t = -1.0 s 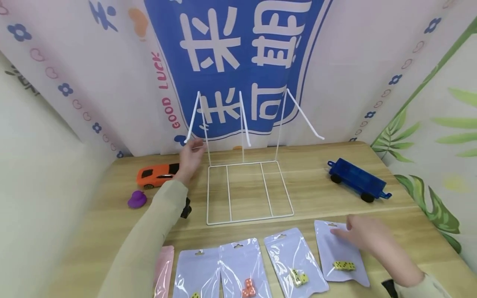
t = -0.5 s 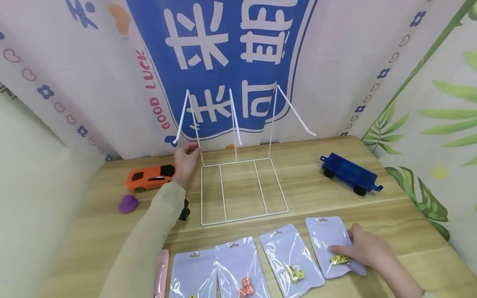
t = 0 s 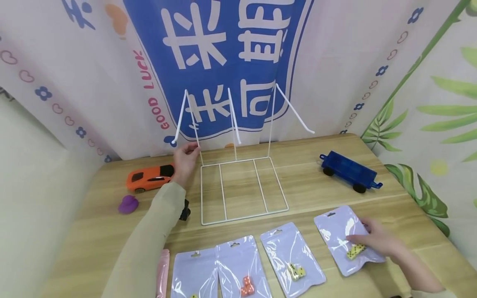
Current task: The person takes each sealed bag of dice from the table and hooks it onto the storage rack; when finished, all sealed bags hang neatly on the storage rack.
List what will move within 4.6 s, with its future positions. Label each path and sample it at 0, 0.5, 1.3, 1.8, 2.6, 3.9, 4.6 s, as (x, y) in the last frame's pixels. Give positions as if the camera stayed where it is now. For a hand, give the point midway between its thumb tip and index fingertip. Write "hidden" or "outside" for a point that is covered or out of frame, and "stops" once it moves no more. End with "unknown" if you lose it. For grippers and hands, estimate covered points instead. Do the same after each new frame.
lavender bag of yellow dice: (347, 240) (339, 176) (310, 158) (298, 144) (278, 112) (277, 103) (277, 103)
lavender bag of yellow dice: (292, 259) (292, 259) (292, 259) (292, 259) (292, 259) (292, 259) (300, 254)
right hand: (344, 228) (340, 174) (312, 157) (298, 140) (280, 115) (298, 242) (297, 247)

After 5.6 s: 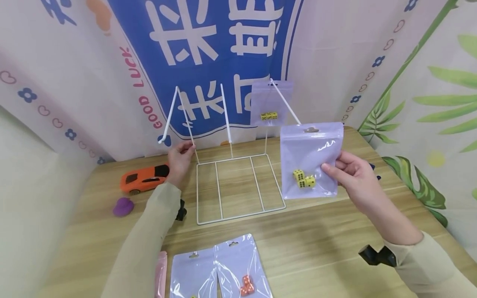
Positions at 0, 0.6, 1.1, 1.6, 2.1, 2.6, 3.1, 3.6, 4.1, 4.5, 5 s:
lavender bag of yellow dice: (310, 161) (304, 158) (296, 149) (287, 134) (279, 119) (275, 111) stops
left hand: (188, 144) (189, 144) (189, 145) (188, 144) (189, 144) (189, 144) (188, 144) (188, 145) (188, 144) (186, 145) (203, 207)
right hand: (314, 162) (308, 159) (298, 148) (289, 133) (281, 121) (277, 115) (277, 125) (263, 138) (260, 138) stops

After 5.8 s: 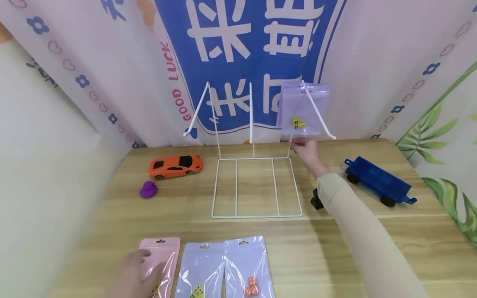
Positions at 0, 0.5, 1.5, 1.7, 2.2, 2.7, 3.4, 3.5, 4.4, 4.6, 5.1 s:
pink bag of yellow dice: (157, 270) (154, 272) (150, 248) (149, 243) (245, 181) (250, 172) (250, 142) (250, 137) (250, 111) stops
left hand: (155, 256) (137, 272) unknown

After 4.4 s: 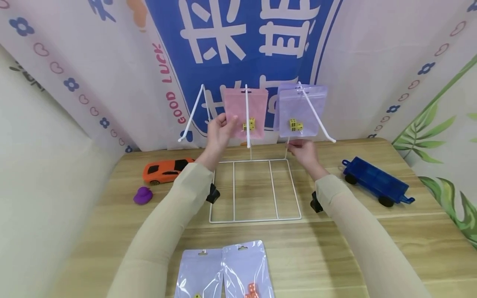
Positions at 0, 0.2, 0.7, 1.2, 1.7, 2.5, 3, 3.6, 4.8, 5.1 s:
pink bag of yellow dice: (246, 113) (245, 111) (230, 95) stops
lavender bag of yellow dice: (200, 276) (200, 276) (200, 276) (200, 276) (199, 281) (174, 263) (235, 189) (248, 176) (248, 131) (248, 125)
left hand: (230, 116) (224, 122) (185, 226) (177, 294) (181, 288) (164, 266) (222, 197) (238, 180) (238, 137) (238, 132)

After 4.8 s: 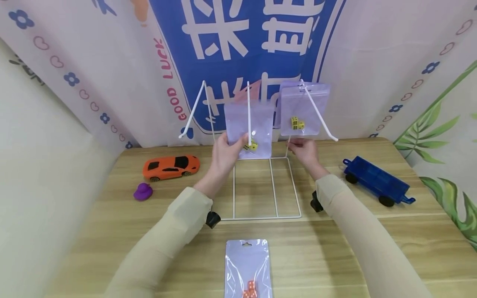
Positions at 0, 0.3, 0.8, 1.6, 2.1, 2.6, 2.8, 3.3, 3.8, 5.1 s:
lavender bag of yellow dice: (250, 129) (249, 122) (248, 116) stops
lavender bag of orange dice: (248, 271) (248, 271) (248, 271) (248, 271) (248, 273) (251, 274) (243, 269) (188, 183) (187, 166) (202, 125)
left hand: (240, 135) (239, 129) (239, 122) (220, 242) (230, 274) (233, 280) (225, 267) (177, 190) (175, 173) (191, 133)

